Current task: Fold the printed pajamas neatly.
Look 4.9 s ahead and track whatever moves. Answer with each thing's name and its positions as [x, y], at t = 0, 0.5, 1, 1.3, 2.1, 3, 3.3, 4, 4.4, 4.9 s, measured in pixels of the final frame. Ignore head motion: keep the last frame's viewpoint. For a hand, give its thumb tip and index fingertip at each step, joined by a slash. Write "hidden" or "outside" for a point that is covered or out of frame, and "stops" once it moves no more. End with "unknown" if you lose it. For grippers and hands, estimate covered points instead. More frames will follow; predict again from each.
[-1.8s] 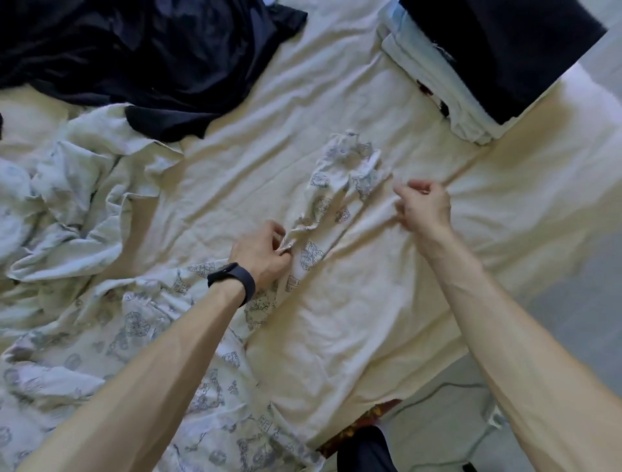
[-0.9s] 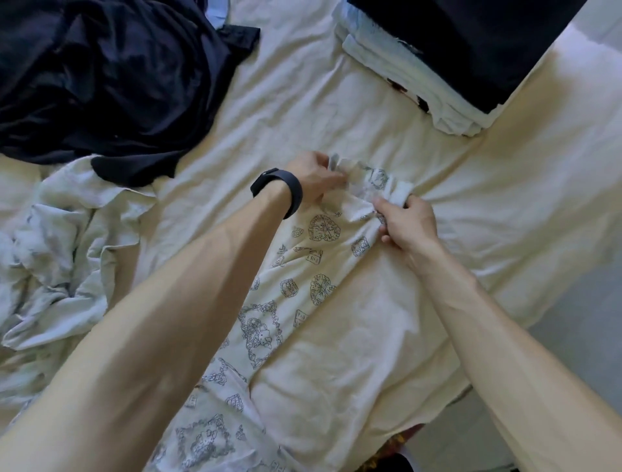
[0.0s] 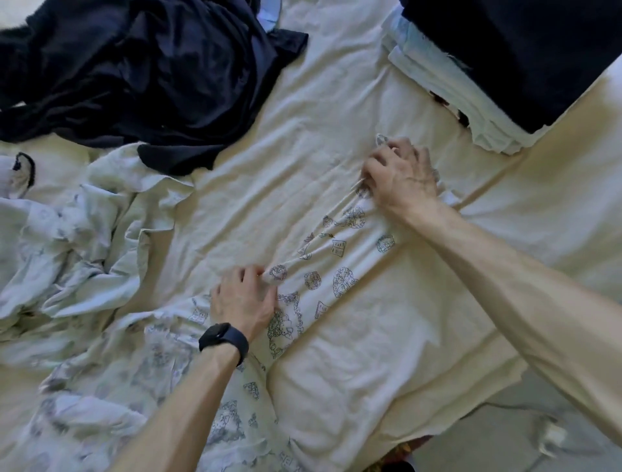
white printed pajama top: [160, 375] [144, 392] [161, 386] [156, 415] [173, 434] outside outside outside outside outside
left hand: [273, 278]/[265, 272] [241, 268]/[242, 267] [269, 253]/[257, 237] [267, 324]/[234, 301] [210, 459]/[190, 434] outside outside outside outside outside
right hand: [375, 176]/[368, 169] [375, 150]/[407, 137] [435, 178]/[452, 175] [292, 278]/[294, 254] [214, 401]/[197, 371] outside outside outside outside outside

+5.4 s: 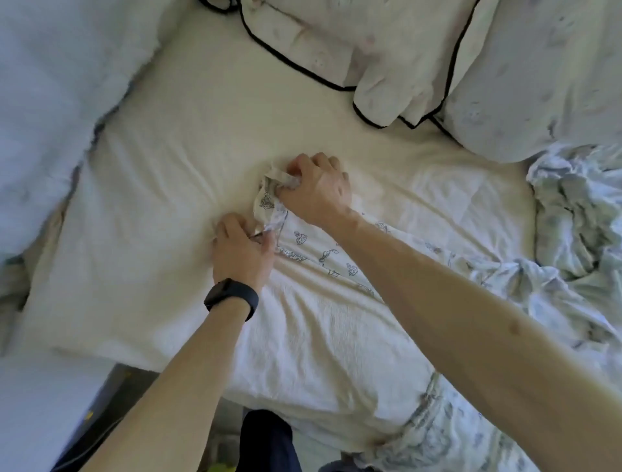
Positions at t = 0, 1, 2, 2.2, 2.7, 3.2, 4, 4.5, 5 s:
white printed pajama top: [476, 418] [520, 407] [515, 403] [511, 402] [513, 398] [512, 387] [490, 372] [486, 370] [483, 367]
left hand: [267, 232]/[245, 227] outside [458, 353]/[464, 341] [441, 347]/[439, 340] [458, 349]/[447, 345] [463, 364]/[435, 354] [379, 453]/[369, 455] [407, 470]/outside outside/[390, 467]
right hand: [281, 186]/[292, 173] outside [527, 320]/[530, 305] [513, 293]/[520, 305] [498, 285]/[501, 299] [493, 390]/[502, 368] outside outside outside

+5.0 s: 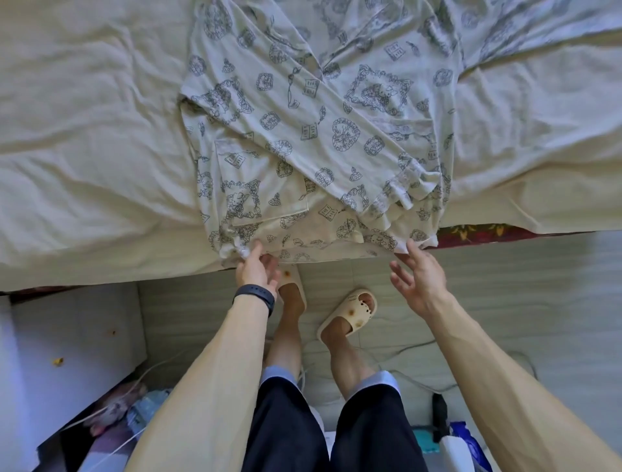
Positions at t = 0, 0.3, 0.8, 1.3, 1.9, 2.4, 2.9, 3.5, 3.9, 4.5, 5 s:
white printed pajama top: [323, 107] [322, 112] [322, 118] [310, 115] [310, 115] [401, 109] [473, 46] [360, 95] [311, 122] [309, 115] [337, 100]
left hand: [262, 244]/[263, 250] [245, 264]/[244, 269] [302, 265]/[301, 270] [368, 159]/[367, 147] outside outside outside outside/[330, 42] [211, 231]/[207, 218] [299, 118]/[295, 108] outside
right hand: [406, 241]/[405, 247] [396, 252]/[397, 253] [380, 259]/[388, 262] [418, 173]/[411, 153] outside outside outside [408, 81]/[406, 107] [264, 251]/[260, 242] [390, 115]/[399, 124] [423, 67]/[424, 72]

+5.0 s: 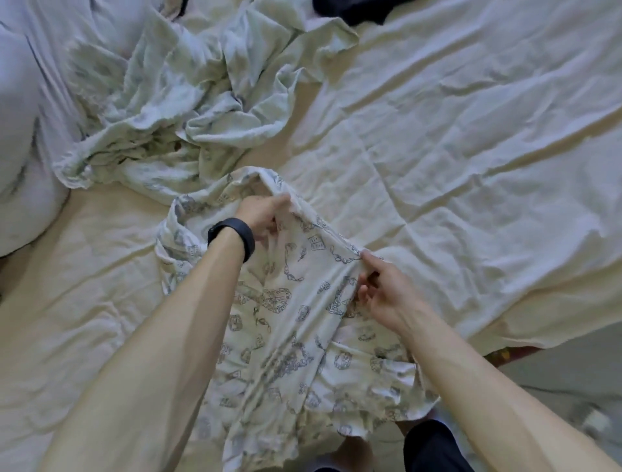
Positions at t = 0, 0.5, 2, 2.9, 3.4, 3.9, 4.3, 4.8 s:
white printed pajama top: [287, 321] [289, 317] [284, 298] [280, 304] [288, 333] [272, 421] [255, 325] [262, 255]
left hand: [288, 194]/[284, 210] [297, 189]/[295, 200] [315, 313]/[292, 281] [246, 426]/[229, 427] outside outside [113, 357]/[110, 365] [146, 239]/[134, 231]
right hand: [354, 256]/[356, 264] [360, 253]/[363, 260] [295, 261]/[291, 227] [380, 383]/[414, 366] [437, 429]/[439, 423] [462, 459]/[477, 468] [371, 251]/[379, 251] [314, 153]/[317, 134]

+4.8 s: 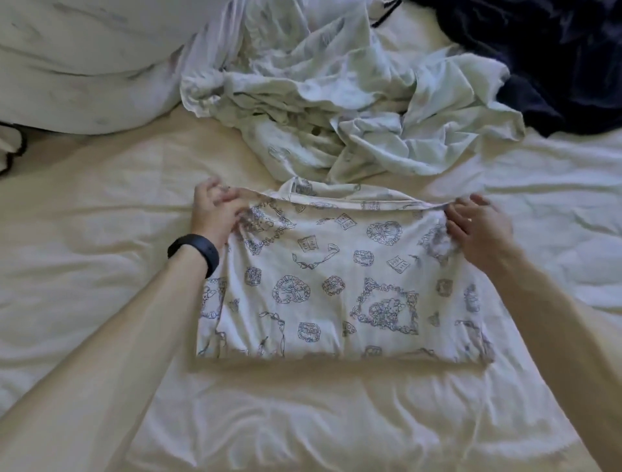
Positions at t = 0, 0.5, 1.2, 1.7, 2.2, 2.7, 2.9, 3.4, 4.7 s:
white printed pajama top: [345, 277] [347, 271] [349, 268] [346, 261] [349, 292] [343, 311] stops
left hand: [241, 203]/[226, 187] [253, 167]/[246, 181] [217, 197]/[212, 210] [217, 333]/[222, 363] [163, 381]/[176, 384] [180, 392]/[180, 404] [232, 315]/[191, 305] [231, 217]/[229, 219] [214, 230]/[214, 251]
right hand: [455, 211]/[461, 196] [448, 193]/[447, 195] [474, 213]/[474, 227] [479, 334]/[470, 351] [501, 366]/[498, 359] [494, 382]/[510, 398] [458, 319]/[484, 307] [441, 213]/[440, 219] [467, 231]/[464, 238]

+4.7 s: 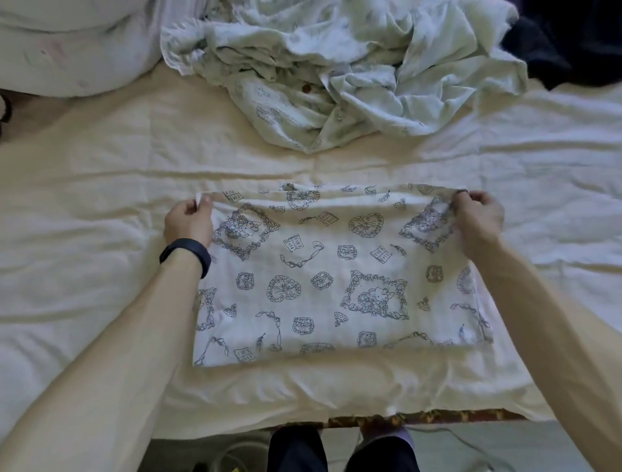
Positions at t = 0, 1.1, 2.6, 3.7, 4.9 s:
white printed pajama top: [338, 271] [335, 270] [334, 268] [354, 275] [230, 297]
left hand: [207, 196]/[209, 216] [198, 197]/[197, 203] [376, 332]/[361, 289] [450, 319]/[453, 326] [203, 358]/[208, 378]
right hand: [457, 193]/[454, 199] [444, 172]/[441, 171] [411, 261]/[416, 226] [438, 230]/[437, 233] [223, 225]/[234, 202]

